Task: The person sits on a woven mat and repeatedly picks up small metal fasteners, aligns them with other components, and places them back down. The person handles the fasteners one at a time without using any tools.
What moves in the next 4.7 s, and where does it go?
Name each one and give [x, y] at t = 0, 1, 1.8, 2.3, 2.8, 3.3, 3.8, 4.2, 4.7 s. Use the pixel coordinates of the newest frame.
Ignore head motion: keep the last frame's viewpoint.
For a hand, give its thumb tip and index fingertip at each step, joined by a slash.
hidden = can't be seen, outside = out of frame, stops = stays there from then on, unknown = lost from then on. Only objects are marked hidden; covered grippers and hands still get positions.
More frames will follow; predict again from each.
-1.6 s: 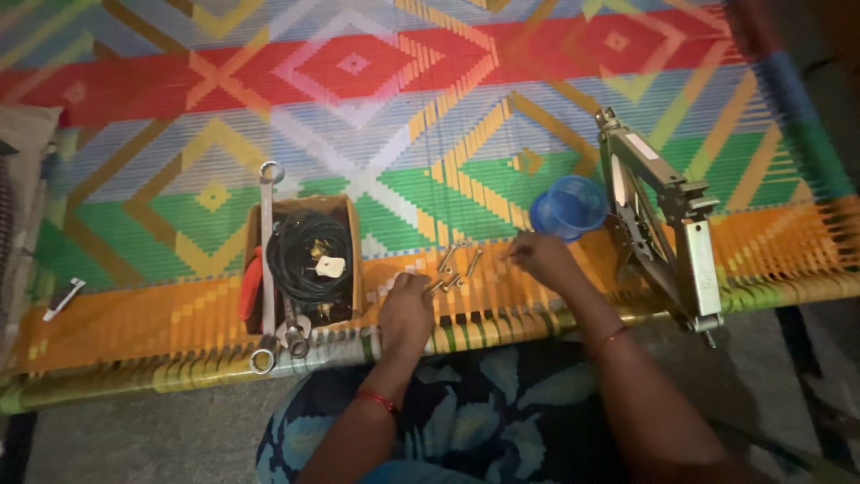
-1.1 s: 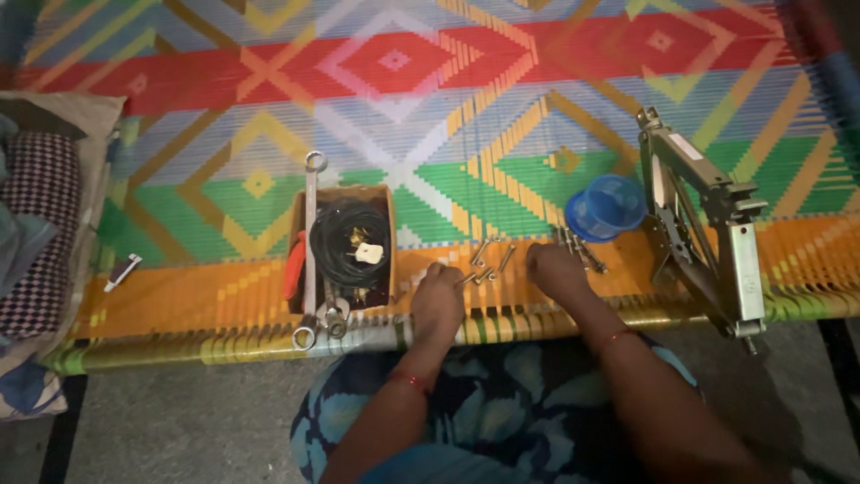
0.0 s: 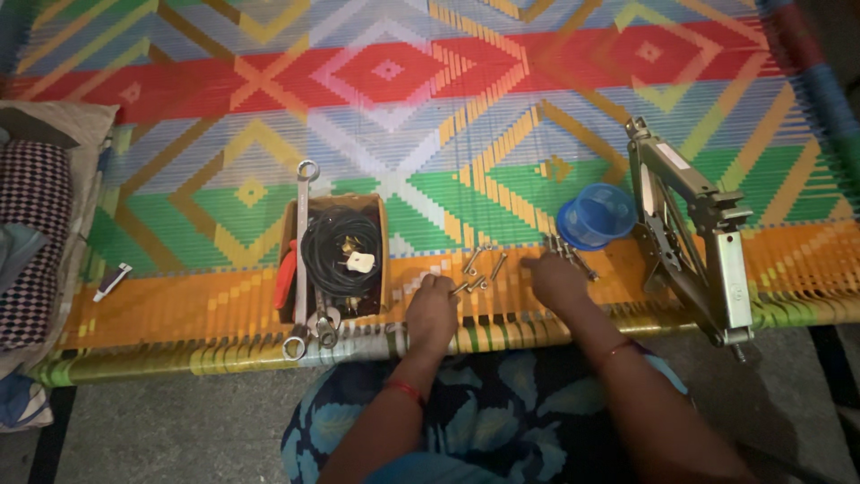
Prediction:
metal anchor bolt: [466, 286] [490, 289] [489, 288] [472, 288] [466, 291] [457, 289] [462, 292] [470, 288] [474, 302]
left hand: [456, 296]/[452, 288] [486, 292]/[490, 293] [483, 290]/[488, 292] [472, 284]/[465, 265] [464, 279]/[472, 280] [463, 278]/[464, 284] [461, 285]/[466, 284] [474, 287]/[477, 287] [477, 293]/[479, 295]
right hand: [541, 275]/[523, 265] [504, 281]/[494, 275] [498, 277]/[485, 271] [531, 268]/[529, 263] [521, 268]/[525, 265] [501, 275]/[497, 275] [488, 289]/[494, 282] [487, 280]/[487, 269] [495, 261]/[494, 258]

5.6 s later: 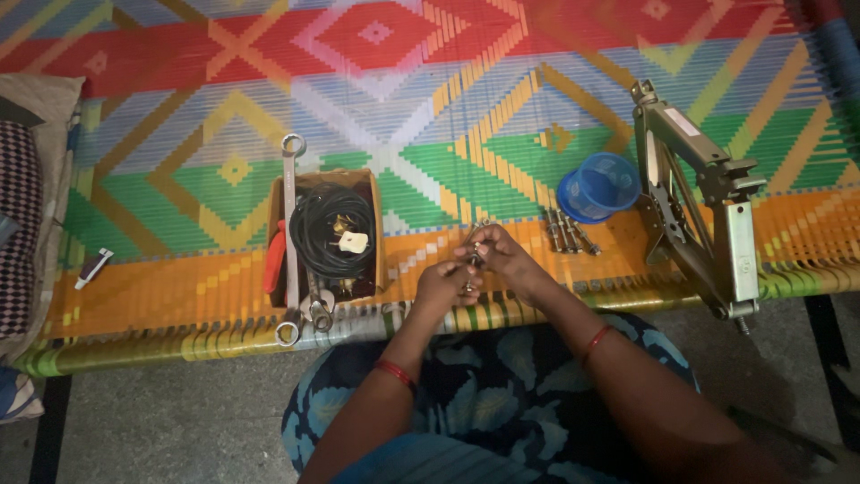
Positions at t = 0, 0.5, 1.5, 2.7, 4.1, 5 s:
right hand: [477, 245]/[478, 243] [479, 246]/[477, 244] [473, 262]/[461, 253] [479, 275]/[470, 267] [479, 266]/[475, 262] [485, 255]/[476, 248]

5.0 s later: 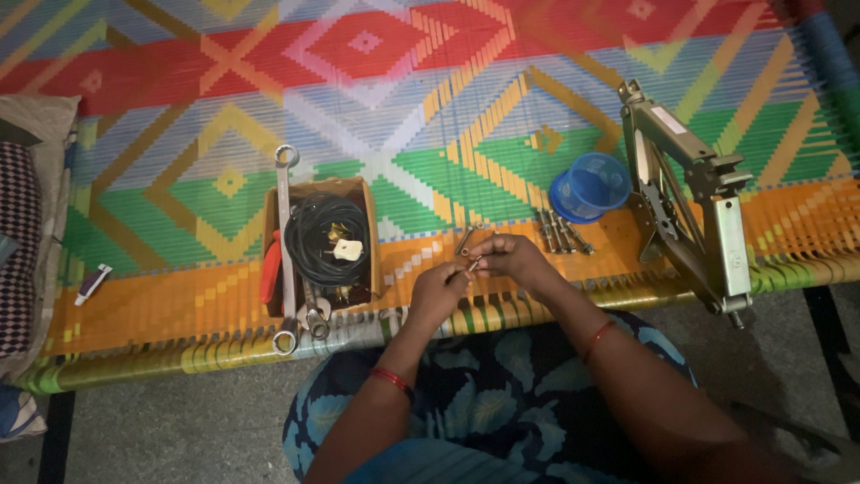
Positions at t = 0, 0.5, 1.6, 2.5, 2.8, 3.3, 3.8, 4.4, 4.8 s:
metal anchor bolt: [472, 268] [471, 267] [470, 268] [470, 270] [469, 272] [465, 276] [465, 272] [445, 266] [449, 267]
left hand: [467, 274]/[470, 276] [465, 274]/[471, 278] [463, 274]/[469, 282] [472, 278]/[468, 272] [472, 280]/[463, 274] [472, 283]/[464, 276] [470, 281]/[463, 273] [453, 265]/[450, 258] [458, 269]/[453, 264]
right hand: [481, 261]/[473, 254] [482, 260]/[469, 253] [478, 269]/[473, 259] [481, 270]/[474, 263] [480, 273]/[475, 266] [473, 267]/[478, 268] [481, 274]/[472, 264] [500, 244]/[497, 236] [474, 277]/[466, 266]

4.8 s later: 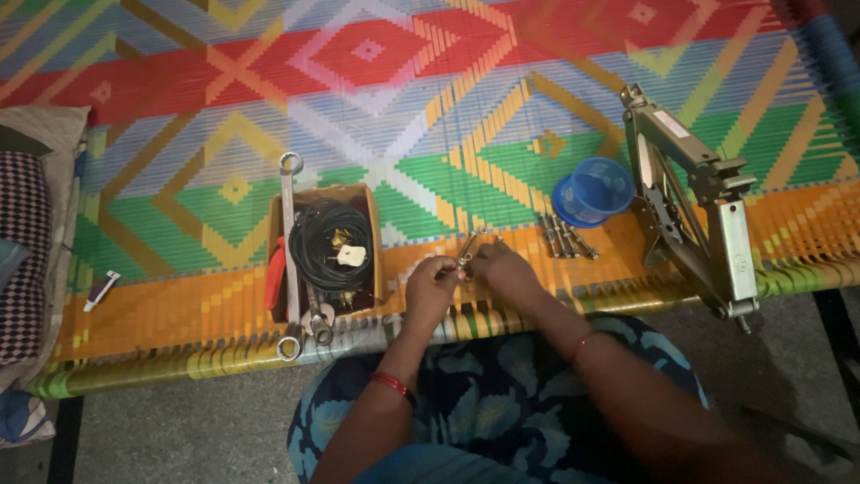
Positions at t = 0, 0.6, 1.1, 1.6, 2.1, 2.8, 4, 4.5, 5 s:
metal anchor bolt: [453, 270] [460, 269] [465, 272] [466, 270] [461, 267] [466, 261] [469, 269] stops
short metal sleeve: [468, 270] [488, 256] [485, 262] [485, 262] [490, 249] [484, 249] hidden hidden hidden
left hand: [461, 273]/[456, 267] [467, 276]/[459, 269] [468, 277]/[464, 269] [468, 274]/[471, 266] [463, 270]/[471, 266] [459, 265]/[470, 268] [460, 267]/[471, 276] [467, 272]/[477, 284] [463, 271]/[473, 285]
right hand: [478, 281]/[470, 269] [490, 256]/[478, 244] [475, 278]/[470, 266] [476, 277]/[469, 268] [491, 254]/[475, 240] [483, 254]/[481, 246] [476, 260]/[476, 256] [471, 261]/[497, 266] [485, 269]/[481, 259]

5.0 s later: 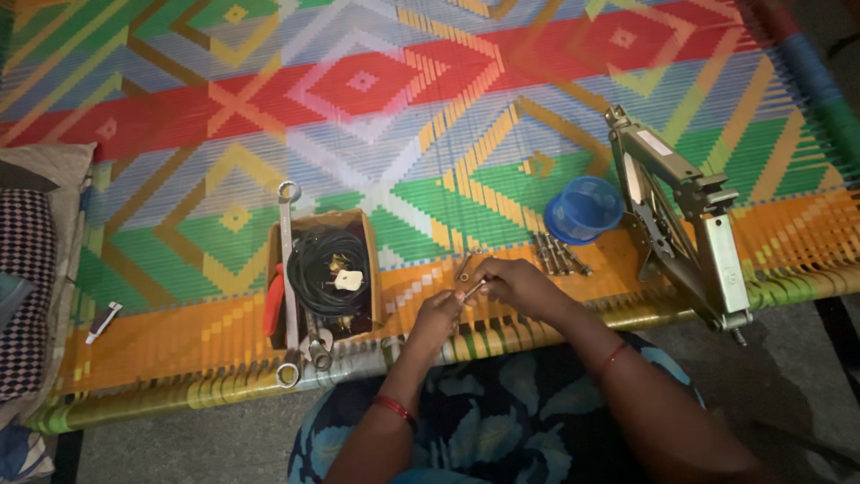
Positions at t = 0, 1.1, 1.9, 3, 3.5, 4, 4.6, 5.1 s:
metal anchor bolt: [472, 292] [476, 288] [469, 287] [469, 275] stops
left hand: [461, 293]/[471, 305] [469, 297]/[472, 299] [465, 292]/[477, 303] [467, 286]/[466, 287] [465, 292]/[473, 293] stops
right hand: [482, 290]/[477, 280] [480, 267]/[502, 286] [476, 285]/[468, 287] [469, 280]/[475, 283] [470, 287]/[460, 281] [466, 287]/[474, 287] [461, 284]/[484, 285] [468, 284]/[462, 281]

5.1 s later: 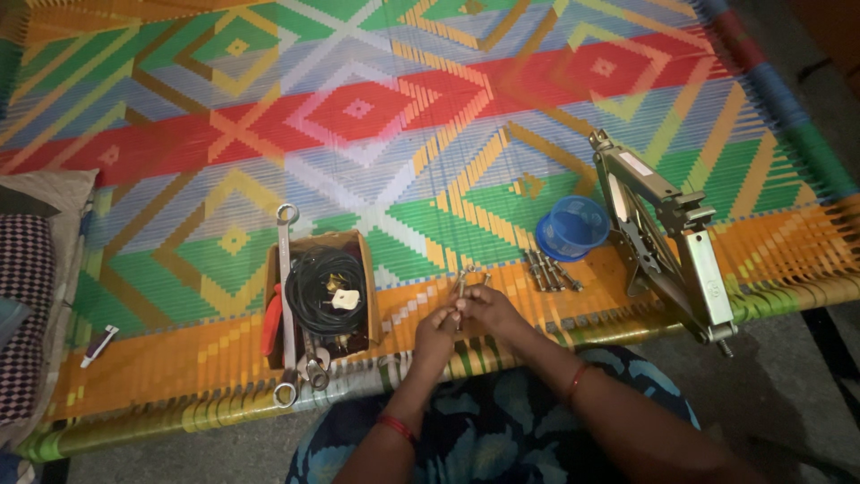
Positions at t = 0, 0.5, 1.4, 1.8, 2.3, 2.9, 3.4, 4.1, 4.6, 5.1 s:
metal anchor bolt: [460, 296] [542, 255] [543, 286] stops
left hand: [458, 313]/[463, 314] [443, 323]/[438, 322] [420, 385]/[412, 380] [409, 373]/[409, 367] [434, 366]/[422, 356] [456, 353]/[443, 324] [461, 350]/[461, 328] [462, 350]/[461, 326] [475, 363]/[478, 329] [502, 377]/[490, 364]
right hand: [461, 303]/[455, 300] [539, 259]/[536, 264] [533, 313]/[530, 310] [488, 391]/[488, 358] [523, 343]/[513, 311] [485, 334]/[479, 322] [484, 340]/[468, 323] [486, 326]/[487, 289] [474, 345]/[473, 353] [477, 345]/[476, 332]

